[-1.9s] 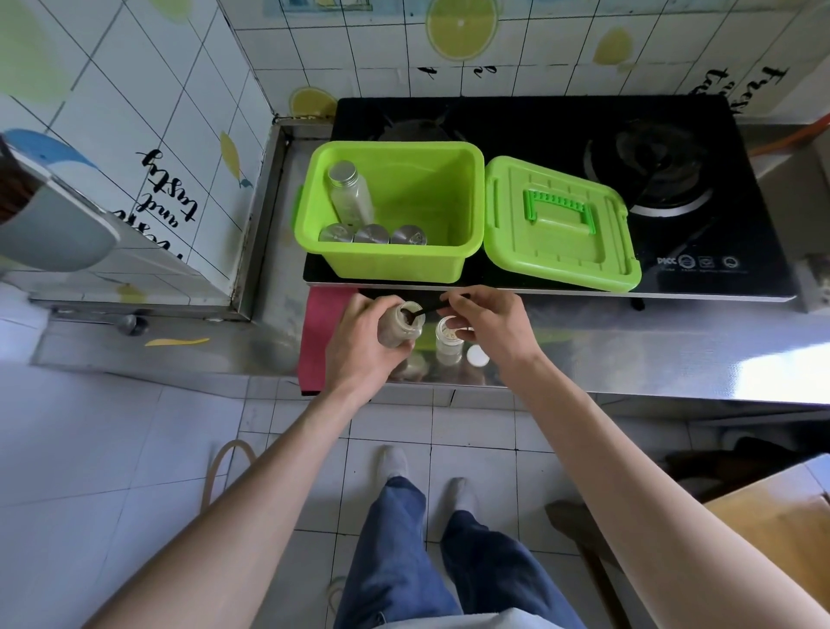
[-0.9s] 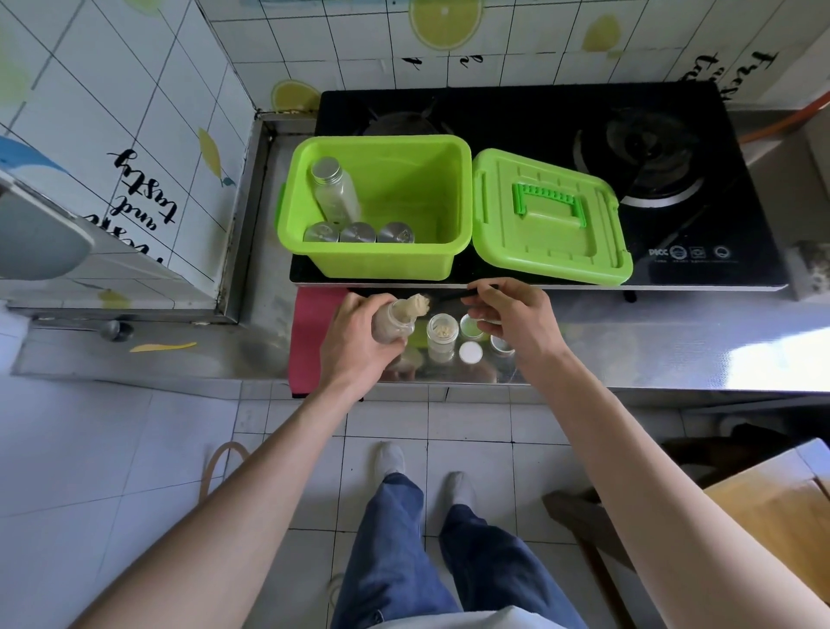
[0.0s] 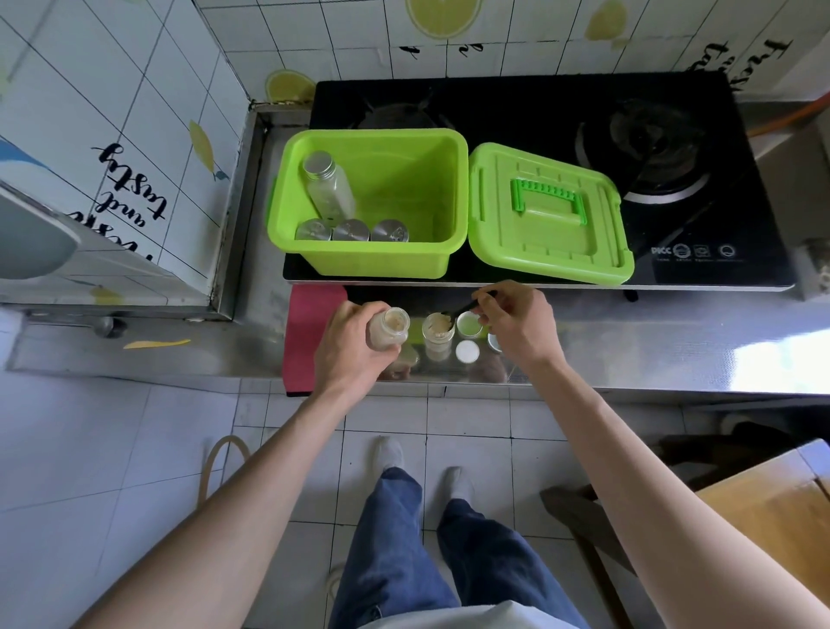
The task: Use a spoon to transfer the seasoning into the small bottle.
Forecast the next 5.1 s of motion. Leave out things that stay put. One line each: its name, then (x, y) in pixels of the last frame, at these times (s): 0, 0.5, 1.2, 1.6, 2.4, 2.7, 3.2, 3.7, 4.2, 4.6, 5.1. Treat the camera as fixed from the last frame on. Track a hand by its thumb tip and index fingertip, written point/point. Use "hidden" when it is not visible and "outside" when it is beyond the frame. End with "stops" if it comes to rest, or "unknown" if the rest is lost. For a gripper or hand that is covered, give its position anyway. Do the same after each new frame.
small black spoon: (463, 310) (442, 320) (460, 302) (430, 302) (405, 324) (414, 317) (424, 313) (427, 311) (463, 311) (472, 315) (449, 320)
right hand: (486, 298)/(476, 301) (448, 315)/(437, 318) (480, 292)/(470, 293) (462, 286)/(450, 288) (423, 313)/(410, 320) (442, 309)/(428, 311) (455, 304)/(440, 307) (464, 301)/(448, 304) (500, 304)/(485, 304) (502, 305)/(491, 308) (449, 315)/(443, 315)

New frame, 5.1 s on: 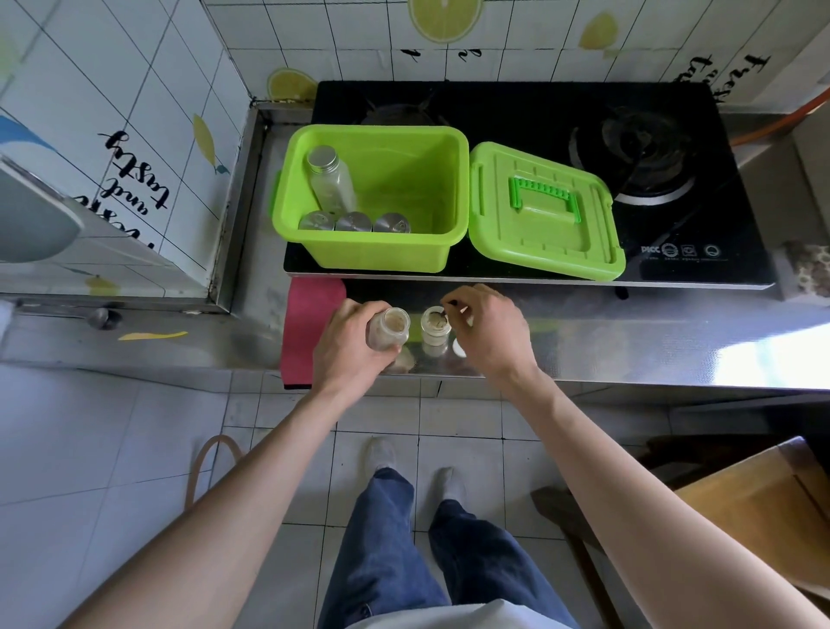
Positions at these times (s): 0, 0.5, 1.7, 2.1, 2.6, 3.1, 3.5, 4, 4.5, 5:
small black spoon: (449, 311) (445, 316) (409, 304) (421, 304) (427, 304) (422, 306) (428, 305) (432, 303) (455, 296) (471, 305)
left hand: (399, 347)/(392, 311) (400, 348)/(391, 310) (416, 332)/(391, 303) (410, 335)/(390, 304) (406, 336)/(388, 302) (410, 335)/(393, 301) (406, 341)/(391, 305) stops
right hand: (449, 307)/(443, 307) (448, 306)/(442, 307) (427, 300)/(414, 301) (449, 296)/(437, 298) (460, 295)/(446, 298) (450, 297)/(436, 299) (460, 296)/(446, 300) (466, 292)/(451, 296) (496, 287)/(482, 291) (504, 297)/(490, 298)

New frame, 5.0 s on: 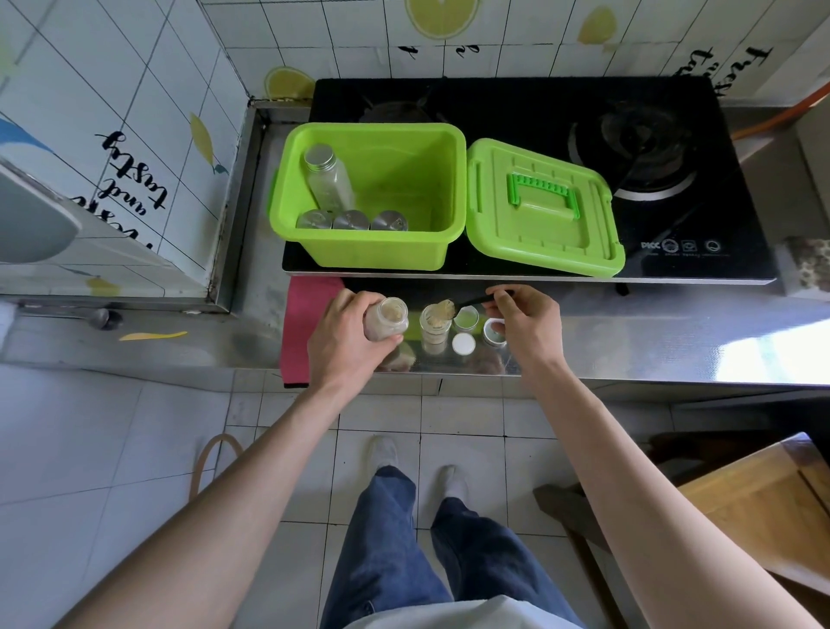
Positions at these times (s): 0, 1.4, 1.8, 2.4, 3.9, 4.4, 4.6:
small black spoon: (469, 302) (450, 311) (441, 311) (441, 285) (402, 297) (413, 297) (415, 299)
right hand: (502, 294)/(489, 296) (464, 306)/(455, 304) (453, 303)/(442, 303) (470, 273)/(458, 276) (427, 285)/(416, 292) (444, 287)/(432, 291) (447, 287)/(434, 292)

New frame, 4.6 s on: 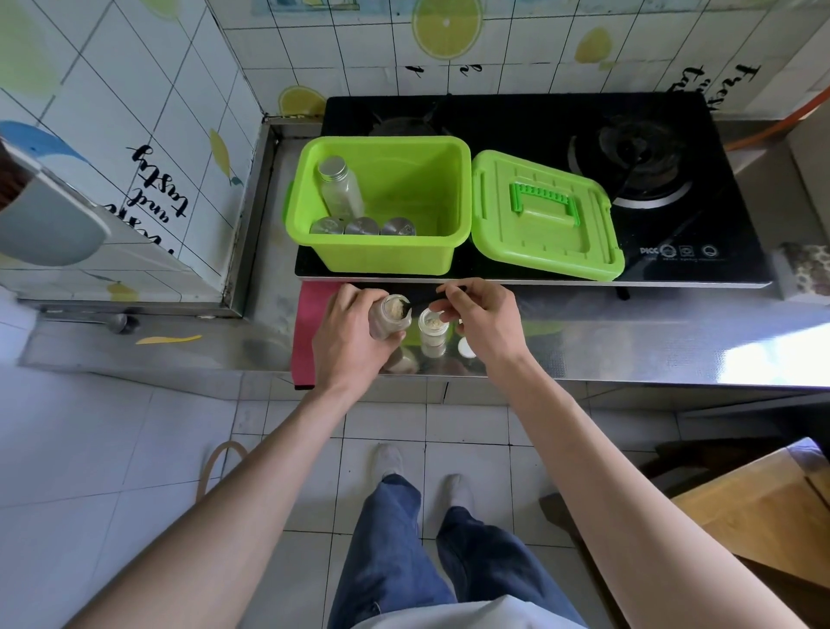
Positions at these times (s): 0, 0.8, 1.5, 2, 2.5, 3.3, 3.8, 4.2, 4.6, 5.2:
small black spoon: (423, 300) (435, 296) (461, 296) (466, 309) (448, 305) (442, 308) (453, 278) (424, 280) (410, 289) (402, 294)
left hand: (405, 333)/(386, 301) (411, 334)/(395, 303) (414, 338)/(396, 308) (401, 344)/(384, 314) (400, 345)/(381, 316) (400, 346)/(378, 318) (402, 331)/(376, 307) (410, 323)/(395, 293) (414, 321)/(402, 288) (401, 320)/(389, 285)
right hand: (454, 289)/(441, 293) (467, 286)/(454, 289) (498, 287)/(484, 291) (494, 301)/(482, 304) (457, 297)/(449, 302) (446, 303)/(438, 303) (475, 265)/(466, 270) (441, 271)/(432, 276) (422, 277)/(421, 285) (424, 283)/(409, 290)

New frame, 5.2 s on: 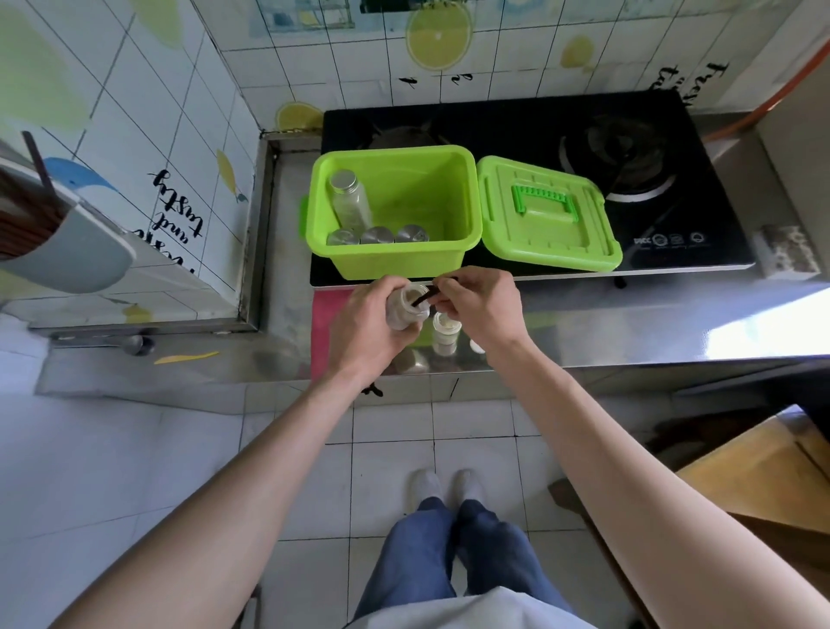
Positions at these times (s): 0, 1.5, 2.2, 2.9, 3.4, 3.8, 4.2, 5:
open glass seasoning jar: (405, 306) (405, 310) (408, 314) (407, 316) (405, 324) (407, 328) (407, 329) (412, 323)
small black spoon: (425, 297) (428, 300) (441, 298) (462, 296) (485, 309) (477, 309) (460, 306) (459, 312)
left hand: (423, 322)/(410, 289) (419, 323)/(408, 294) (422, 331)/(412, 298) (419, 335)/(410, 305) (416, 343)/(408, 314) (418, 346)/(409, 317) (419, 348)/(409, 318) (425, 340)/(413, 312)
right hand: (445, 285)/(433, 292) (452, 289)/(443, 294) (467, 292)/(457, 294) (493, 289)/(483, 292) (512, 305)/(504, 306) (498, 300)/(490, 303) (467, 296)/(461, 301) (468, 310)/(460, 309)

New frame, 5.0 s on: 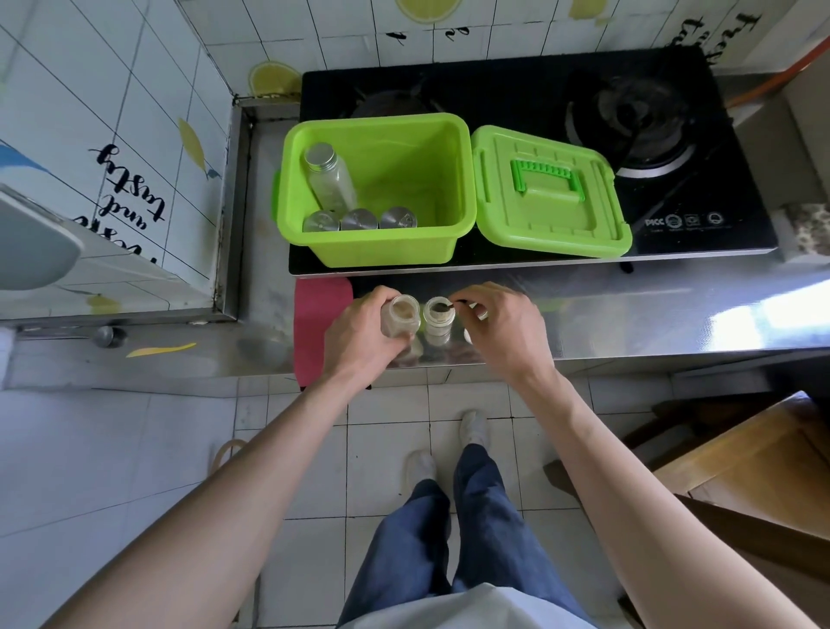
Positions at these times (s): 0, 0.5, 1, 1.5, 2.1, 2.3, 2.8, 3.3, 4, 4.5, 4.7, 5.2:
small black spoon: (450, 306) (464, 284) (418, 298) (420, 297) (444, 293) (445, 293) (467, 290) (475, 297) (442, 304) (447, 301) (448, 298) (439, 276)
left hand: (414, 335)/(400, 304) (414, 326)/(400, 297) (425, 323)/(407, 296) (426, 323)/(404, 294) (422, 327)/(405, 297) (420, 330)/(403, 298) (416, 333)/(399, 303) (413, 338)/(396, 309) (414, 337)/(394, 310) (410, 337)/(392, 310) (409, 339)/(391, 312) (408, 329)/(388, 301)
right hand: (460, 304)/(452, 302) (499, 279)/(486, 281) (431, 289)/(429, 298) (441, 287)/(428, 293) (476, 284)/(461, 288) (480, 282)/(466, 287) (503, 280)/(488, 285) (505, 286)/(494, 288) (444, 294)/(442, 299) (451, 294)/(448, 298) (457, 289)/(453, 292) (473, 259)/(463, 262)

